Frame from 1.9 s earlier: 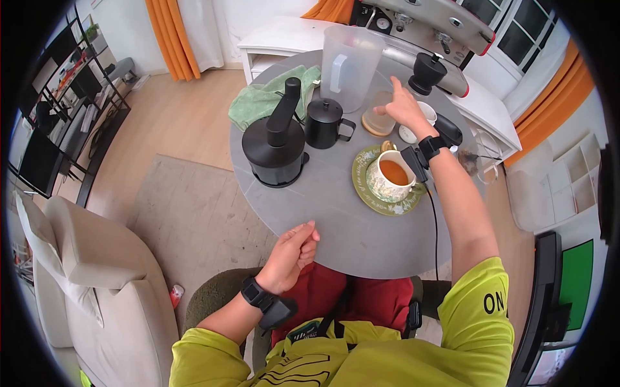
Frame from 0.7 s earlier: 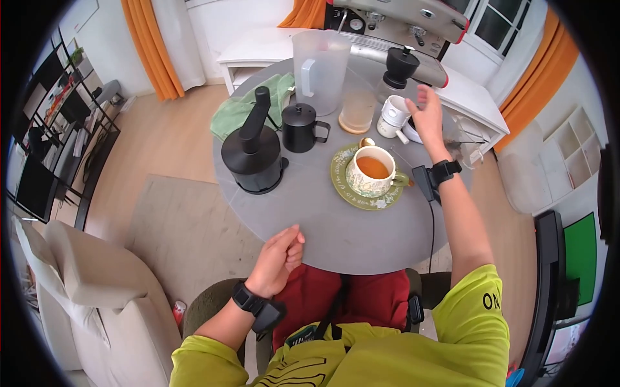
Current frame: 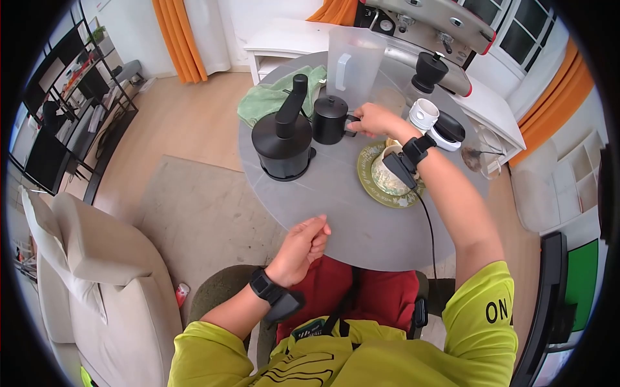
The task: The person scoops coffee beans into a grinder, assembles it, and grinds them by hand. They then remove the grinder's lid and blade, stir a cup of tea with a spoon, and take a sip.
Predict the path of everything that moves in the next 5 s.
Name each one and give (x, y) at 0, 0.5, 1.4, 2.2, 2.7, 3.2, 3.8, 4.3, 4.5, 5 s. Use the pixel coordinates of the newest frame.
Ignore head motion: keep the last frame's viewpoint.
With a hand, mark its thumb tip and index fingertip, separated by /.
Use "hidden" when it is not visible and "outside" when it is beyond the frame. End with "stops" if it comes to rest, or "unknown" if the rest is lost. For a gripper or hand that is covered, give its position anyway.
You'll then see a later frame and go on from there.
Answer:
small black gooseneck kettle: (329, 120) (331, 116) (493, 140) (474, 201) (477, 194) (479, 199) (478, 186) stops
right hand: (348, 128)/(357, 127) (352, 113)/(358, 119) (520, 155)/(512, 159) (499, 190)/(510, 193) (500, 177)/(514, 176) (501, 178)/(515, 176) (496, 160)/(511, 157) (498, 153)/(510, 145) stops

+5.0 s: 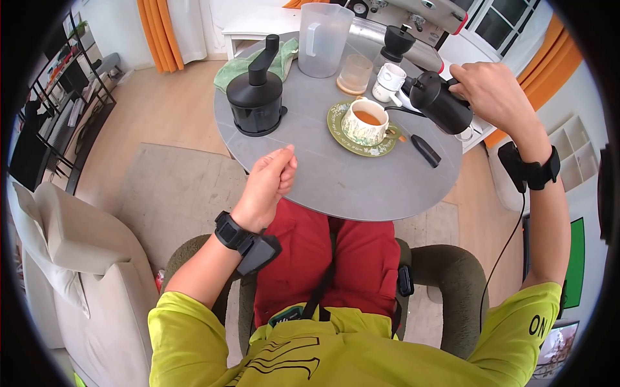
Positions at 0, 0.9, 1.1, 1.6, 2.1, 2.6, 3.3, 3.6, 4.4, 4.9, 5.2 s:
small black gooseneck kettle: (441, 103) (399, 40) (350, 25) (307, 71) (302, 80) stops
floral teacup with green handle: (365, 123) (365, 123) (365, 123) (365, 123) (365, 123) (365, 123) (365, 123) (365, 123) (364, 130) (363, 155) (365, 154)
green saucer with white lettering: (362, 129) (362, 129) (362, 129) (362, 129) (362, 129) (362, 129) (362, 129) (362, 129) (362, 137) (360, 162) (360, 161)
long gold spoon: (384, 117) (384, 117) (384, 117) (384, 117) (384, 117) (384, 117) (384, 117) (384, 117) (385, 123) (384, 147) (386, 144)
right hand: (457, 88)/(467, 81) (436, 36)/(443, 57) (382, 21)/(386, 36) (326, 66)/(331, 74) (318, 77)/(323, 85) (315, 81)/(321, 85) (421, 108)/(417, 108) (406, 143)/(404, 140) (398, 144)/(390, 139) (401, 169)/(392, 162) (406, 165)/(399, 158)

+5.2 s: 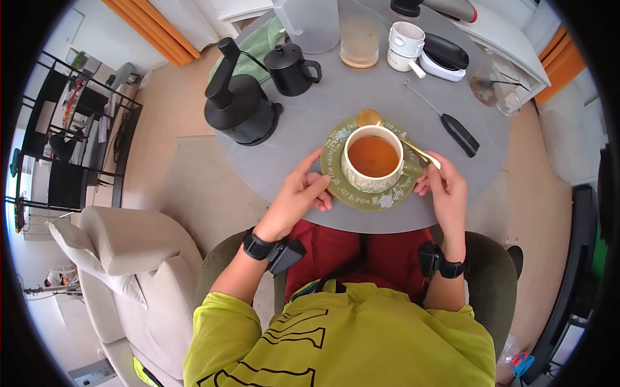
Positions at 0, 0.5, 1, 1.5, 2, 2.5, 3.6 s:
long gold spoon: (401, 141) (438, 148) (396, 156) (411, 155) (389, 153) (404, 164) (399, 165)
left hand: (328, 178)/(323, 153) (321, 188)/(319, 160) (317, 195)/(317, 163) stops
right hand: (429, 167)/(421, 156) (501, 158)/(488, 147) (423, 156)/(417, 146) (442, 153)/(436, 147) (415, 155)/(406, 147) (430, 162)/(424, 158) (421, 162)/(419, 159)

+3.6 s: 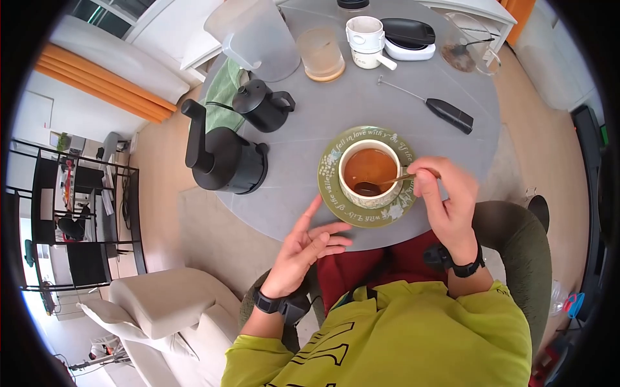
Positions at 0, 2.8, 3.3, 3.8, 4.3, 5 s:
long gold spoon: (395, 180) (403, 175) (389, 162) (396, 183) (391, 159) (387, 175)

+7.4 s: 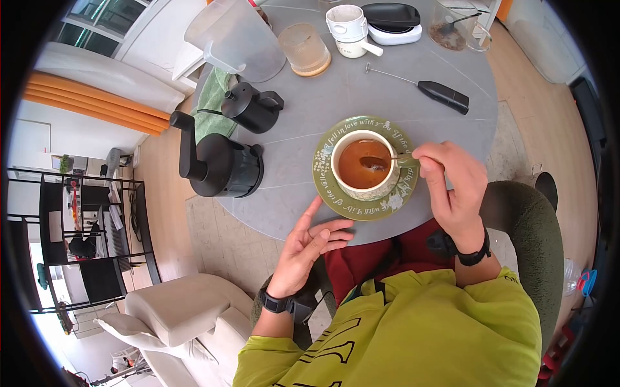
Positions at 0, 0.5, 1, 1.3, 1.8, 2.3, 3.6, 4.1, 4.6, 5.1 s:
long gold spoon: (395, 158) (375, 163) (396, 161) (378, 172) (390, 150) (379, 168) (393, 154) (391, 164) (409, 166) (411, 167)
right hand: (418, 157)/(419, 153) (398, 168)/(397, 158) (421, 157)/(419, 151) (404, 167)/(402, 162) (412, 160)/(412, 150) (405, 170)/(403, 163) (417, 163)/(415, 155) (431, 176)/(426, 164) (444, 172)/(437, 164) (447, 172)/(439, 163)

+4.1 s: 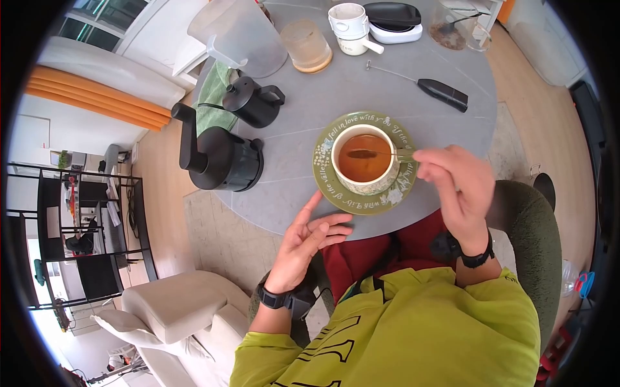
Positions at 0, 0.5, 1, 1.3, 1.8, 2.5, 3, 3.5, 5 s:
floral teacup with green handle: (365, 160) (365, 160) (365, 160) (365, 160) (365, 160) (365, 160) (365, 160) (365, 160) (381, 244)
long gold spoon: (391, 155) (410, 158) (411, 159) (409, 161) (416, 118) (395, 130) (388, 133) stops
left hand: (325, 223)/(322, 191) (322, 223)/(318, 190) (322, 223)/(318, 191) (323, 224)/(318, 191) (322, 225)/(316, 192) (321, 227)/(318, 193) (319, 228)/(317, 194) (319, 229)/(319, 195) (325, 308)/(310, 267)
right hand: (431, 167)/(426, 156) (443, 164)/(436, 157) (446, 164)/(438, 156) (450, 164)/(441, 156) (467, 124)/(454, 121) (423, 138)/(420, 135) (411, 159)/(408, 149) (398, 154)/(401, 163) (477, 273)/(462, 223)

